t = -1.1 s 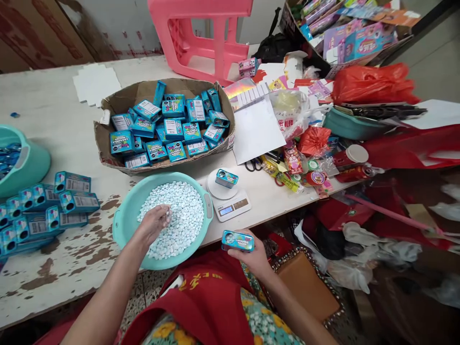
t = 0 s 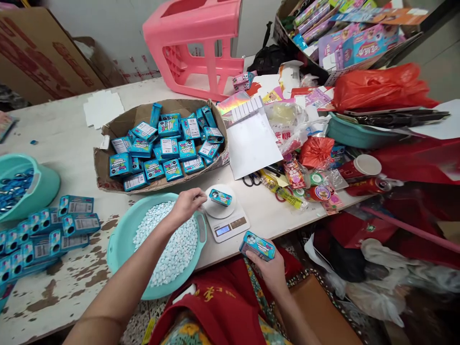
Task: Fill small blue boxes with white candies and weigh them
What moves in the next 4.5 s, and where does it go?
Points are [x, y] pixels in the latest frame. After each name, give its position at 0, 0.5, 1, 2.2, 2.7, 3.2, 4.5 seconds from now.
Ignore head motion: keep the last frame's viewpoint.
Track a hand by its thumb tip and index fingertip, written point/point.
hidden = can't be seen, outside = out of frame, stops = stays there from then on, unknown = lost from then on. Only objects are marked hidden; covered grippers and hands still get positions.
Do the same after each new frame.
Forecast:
small blue candy box: [257, 246] [259, 242] [211, 229] [184, 230] [219, 200] stops
small blue candy box: [221, 197] [221, 198] [75, 245] [88, 252] stops
small blue candy box: [213, 134] [213, 134] [213, 134] [213, 134] [213, 134] [211, 133] [269, 210]
left hand: [206, 200]/[206, 202] [218, 200]/[216, 201] [65, 261]/[64, 263] [142, 222]/[148, 228] [167, 195]/[162, 186] [207, 130]/[201, 131] [165, 222]/[168, 222]
right hand: [248, 252]/[255, 242] [254, 246]/[259, 237] [195, 241]/[205, 224] [173, 243]/[177, 227] [216, 205]/[225, 191] [261, 209]/[264, 204] [217, 208]/[225, 198]

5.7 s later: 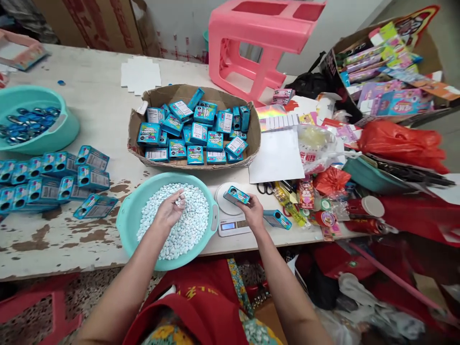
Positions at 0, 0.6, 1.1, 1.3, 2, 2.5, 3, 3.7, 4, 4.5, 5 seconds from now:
small blue candy box: [238, 196] [236, 195] [236, 195] [236, 195] [236, 195] [240, 197] [206, 185] [107, 174] stops
small blue candy box: [277, 219] [277, 219] [277, 219] [277, 219] [277, 219] [278, 217] [269, 210] [216, 216] [201, 219] [180, 221] [171, 218]
left hand: [180, 193]/[182, 190] [191, 192]/[192, 192] [227, 194]/[228, 194] [233, 191]/[236, 189] [242, 181]/[235, 190] [231, 197]/[232, 200] [185, 195]/[192, 195] [153, 210]/[152, 208] [179, 210]/[174, 211] [151, 206]/[156, 208] [137, 196]/[143, 204]
right hand: [237, 202]/[243, 195] [268, 223]/[271, 216] [277, 227]/[280, 222] [280, 228]/[282, 223] [290, 223]/[297, 218] [274, 218]/[282, 221] [260, 209]/[274, 213] [211, 219]/[221, 210] [193, 223]/[202, 210] [173, 231]/[174, 220] [161, 229]/[165, 217]

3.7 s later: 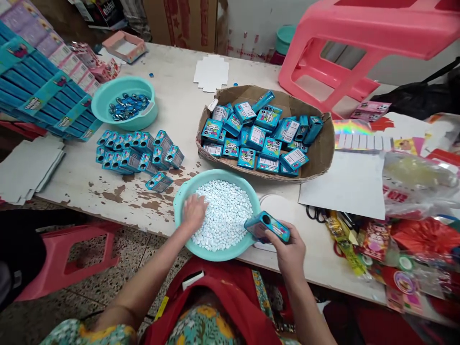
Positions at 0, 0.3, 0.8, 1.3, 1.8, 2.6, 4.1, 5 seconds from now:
small blue candy box: [267, 227] [251, 224] [230, 219] [225, 215] [229, 217] [237, 216] [229, 217] [230, 214]
left hand: [205, 199]/[204, 197] [226, 206]/[220, 205] [219, 200]/[220, 202] [214, 188]/[213, 196] [218, 188]/[220, 199] [229, 191]/[231, 197] [221, 183]/[221, 191] [227, 187]/[225, 197]
right hand: [268, 230]/[276, 224] [249, 227]/[257, 217] [226, 227]/[230, 217] [219, 222]/[225, 212] [224, 222]/[230, 213] [233, 223]/[238, 213] [224, 220]/[229, 211] [224, 217]/[230, 207]

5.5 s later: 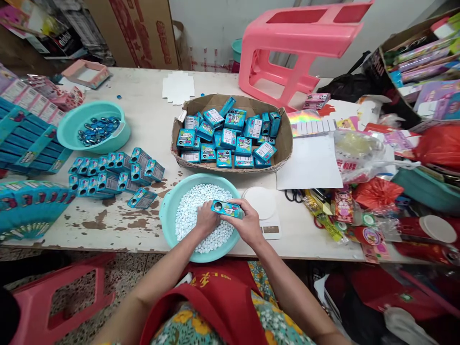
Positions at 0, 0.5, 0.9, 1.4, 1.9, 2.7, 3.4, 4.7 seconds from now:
small blue candy box: [226, 209] [216, 213] [214, 213] [216, 213] [232, 212] [271, 204] stops
small blue candy box: [264, 152] [264, 152] [264, 152] [264, 152] [264, 152] [274, 151] [262, 215] [299, 241]
left hand: [217, 212]/[216, 210] [198, 192]/[197, 198] [198, 187]/[199, 198] [208, 189]/[207, 202] [204, 188]/[202, 199] [269, 158]/[269, 146] [254, 218]/[262, 207] [267, 197]/[271, 199]
right hand: [224, 216]/[229, 205] [214, 218]/[217, 209] [211, 219]/[214, 208] [213, 219]/[213, 209] [230, 219]/[236, 207] [297, 215]/[301, 208] [276, 224]/[277, 204] [303, 243]/[307, 237]

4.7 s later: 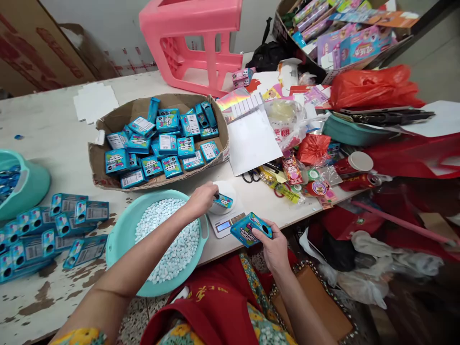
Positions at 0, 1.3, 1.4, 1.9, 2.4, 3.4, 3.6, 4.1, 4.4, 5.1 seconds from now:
small blue candy box: [86, 252] [86, 252] [86, 252] [86, 252] [86, 252] [46, 279] [54, 273] stops
small blue candy box: [223, 200] [223, 201] [223, 200] [94, 259] [29, 287] [21, 293] stops
small blue candy box: [251, 229] [253, 226] [257, 228] [233, 241] [178, 266] [185, 252] [180, 259] [147, 272] [138, 279] [126, 278]
left hand: [213, 197]/[219, 196] [216, 195]/[216, 191] [219, 201]/[218, 198] [87, 270]/[84, 281] [37, 289]/[25, 295] [79, 267]/[72, 260] [155, 243]/[149, 237] [149, 231]/[154, 234] [121, 244]/[129, 242] [116, 237]/[125, 242]
right hand: [254, 230]/[260, 220] [256, 225]/[264, 215] [266, 222]/[268, 215] [261, 217]/[232, 203] [207, 225]/[185, 230] [201, 230]/[201, 224] [198, 235]/[200, 225] [168, 257]/[175, 240] [160, 259]/[159, 247] [152, 261]/[149, 249]

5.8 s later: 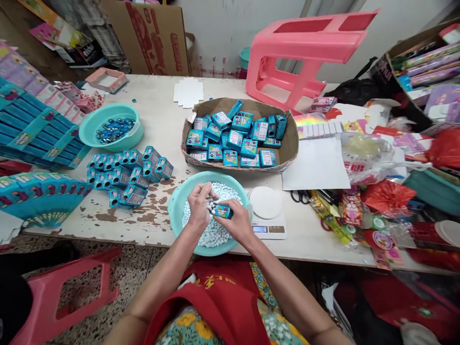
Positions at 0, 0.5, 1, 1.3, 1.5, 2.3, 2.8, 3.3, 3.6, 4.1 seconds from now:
small blue candy box: [221, 211] [222, 204] [245, 202] [236, 209] [226, 211] [225, 214] [224, 207] [225, 204] [227, 197] [279, 191]
left hand: [211, 183]/[211, 192] [211, 180]/[213, 186] [235, 200]/[233, 196] [218, 203]/[216, 204] [207, 191]/[205, 195] [214, 183]/[213, 192] [210, 178]/[212, 189] [210, 174]/[213, 188] [211, 167]/[213, 183] [249, 152]/[241, 147]
right hand: [216, 214]/[218, 204] [217, 211]/[219, 200] [241, 209]/[246, 197] [233, 212]/[237, 202] [222, 216]/[226, 206] [221, 218]/[223, 206] [220, 213]/[223, 202] [220, 208]/[223, 197] [224, 202]/[226, 192] [275, 194]/[279, 188]

